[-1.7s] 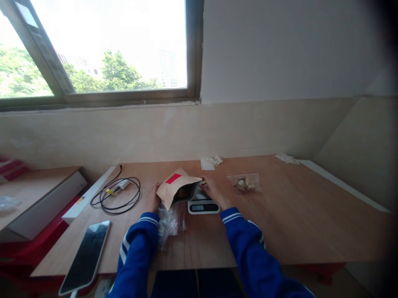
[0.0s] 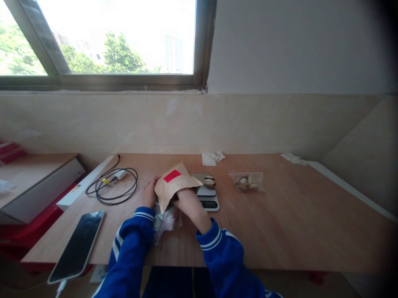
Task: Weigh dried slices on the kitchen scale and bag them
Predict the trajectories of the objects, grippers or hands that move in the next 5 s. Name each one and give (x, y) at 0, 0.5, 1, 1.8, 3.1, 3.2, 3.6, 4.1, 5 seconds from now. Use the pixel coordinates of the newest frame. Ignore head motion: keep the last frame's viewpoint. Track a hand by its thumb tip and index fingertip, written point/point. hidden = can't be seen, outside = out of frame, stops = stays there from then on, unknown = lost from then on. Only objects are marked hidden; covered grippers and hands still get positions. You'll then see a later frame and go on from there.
long brown dried slice: hidden hidden (188, 195) (208, 183) hidden hidden hidden hidden hidden
right hand: (172, 196)/(167, 186) (180, 200)/(175, 199) (191, 198)/(186, 196) (210, 182)/(208, 186) (200, 188)/(201, 180) (198, 189)/(197, 181) (203, 187)/(200, 182) (207, 188)/(202, 185) (205, 187)/(199, 183)

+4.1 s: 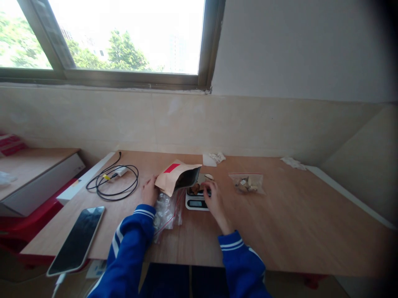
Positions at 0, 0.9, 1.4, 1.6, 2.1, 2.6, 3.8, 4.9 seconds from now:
kraft paper pouch with red label: (177, 177) (176, 175) (176, 181) (176, 182) (176, 182) (175, 178) (162, 159) (162, 159)
right hand: (207, 188)/(203, 185) (206, 187)/(200, 182) (179, 194)/(171, 191) (174, 195)/(167, 186) unknown

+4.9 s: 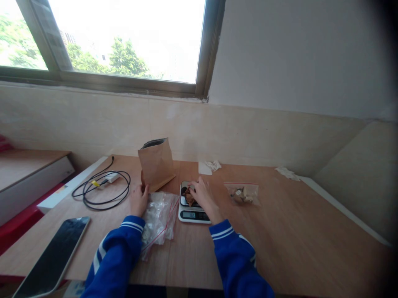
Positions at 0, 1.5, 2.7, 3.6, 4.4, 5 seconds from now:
curled dark-edged dried slice: (186, 190) (225, 204) hidden (226, 212) stops
right hand: (192, 189)/(189, 186) (226, 201)/(225, 201) (218, 194)/(214, 191) (212, 189)/(211, 185) (192, 189)/(186, 185) (203, 178)/(193, 173)

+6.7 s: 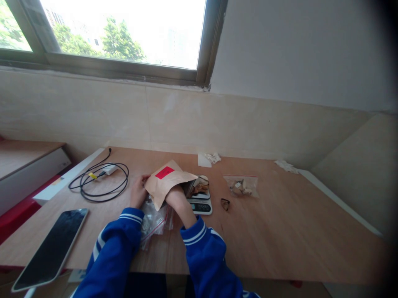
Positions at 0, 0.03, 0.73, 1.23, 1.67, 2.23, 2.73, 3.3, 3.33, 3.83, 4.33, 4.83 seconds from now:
kraft paper pouch with red label: (167, 181) (167, 181) (167, 180) (167, 181) (168, 180) (162, 163) (162, 162) (157, 160) (157, 159) (155, 159) stops
large dark dried slice: (185, 183) (185, 183) (185, 183) (185, 183) (185, 183) (185, 183) (184, 182) (222, 198) (222, 198) (220, 200) (218, 202) (231, 207)
left hand: (151, 184)/(151, 177) (151, 184)/(151, 177) (151, 184)/(151, 177) (151, 184)/(151, 177) (150, 184)/(151, 177) (150, 181)/(149, 178) (150, 181)/(148, 178) (150, 179)/(145, 172) (150, 179)/(145, 173) (147, 179)/(146, 174) (145, 180)/(142, 174) (135, 188)/(139, 191)

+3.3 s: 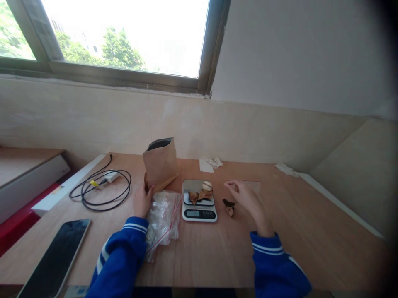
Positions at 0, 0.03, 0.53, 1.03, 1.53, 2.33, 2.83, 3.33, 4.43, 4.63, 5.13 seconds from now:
pale round dried slice: (207, 186) (207, 186) (207, 186) (207, 186) (207, 186) (207, 186) (207, 186) (207, 186) (207, 186) (207, 186) (216, 194)
long brown dried slice: (205, 195) (205, 195) (205, 195) (205, 195) (205, 195) (205, 195) (205, 195) (205, 195) (205, 195) (203, 195) (226, 197)
large dark dried slice: (228, 203) (228, 203) (226, 206) (224, 208) (237, 213) (236, 215) (245, 215) (245, 215) (245, 215) (245, 215) hidden
small dark dried slice: hidden hidden (196, 182) (197, 188) (197, 188) (197, 188) (197, 188) (194, 182) (235, 201) (235, 201) hidden
left hand: (154, 186)/(148, 179) (154, 186)/(148, 179) (151, 185)/(149, 180) (148, 186)/(145, 180) (141, 196)/(145, 198) (157, 235)/(162, 226) (156, 234)/(162, 226) (155, 235)/(161, 227) (160, 189)/(158, 182) (179, 200)/(183, 195) (182, 207)/(186, 201)
right hand: (228, 185)/(226, 186) (227, 183)/(224, 184) (196, 183)/(192, 176) (222, 206)/(219, 198) (240, 220)/(237, 212) (236, 220)/(233, 211) (213, 194)/(207, 188) (195, 184)/(192, 183) (214, 203)/(208, 193) (205, 200)/(200, 192) (222, 196)/(218, 191)

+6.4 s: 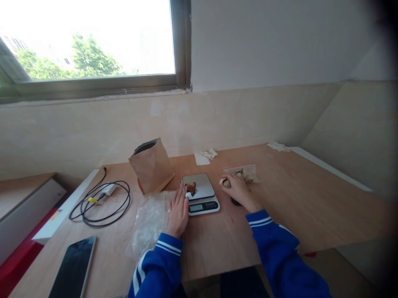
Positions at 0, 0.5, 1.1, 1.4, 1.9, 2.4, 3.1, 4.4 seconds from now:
kraft paper pouch with red label: (152, 167) (152, 167) (152, 167) (152, 167) (152, 167) (152, 167) (152, 167) (168, 183)
pale round dried slice: (225, 182) (202, 182) stops
large dark dried slice: hidden hidden (236, 200) (236, 201) (230, 198) (204, 191) (203, 191) hidden
left hand: (186, 200)/(187, 187) (182, 200)/(185, 190) (183, 203)/(185, 194) (183, 203)/(184, 194) (183, 204)/(185, 195) (182, 203)/(185, 195) (152, 190)/(130, 185) (155, 193)/(151, 187)
right hand: (222, 184)/(220, 179) (222, 186)/(218, 182) (244, 204)/(241, 198) (242, 206)/(234, 196) (234, 201)/(230, 197) (212, 193)/(206, 192) (243, 206)/(238, 199) (184, 202)/(177, 185)

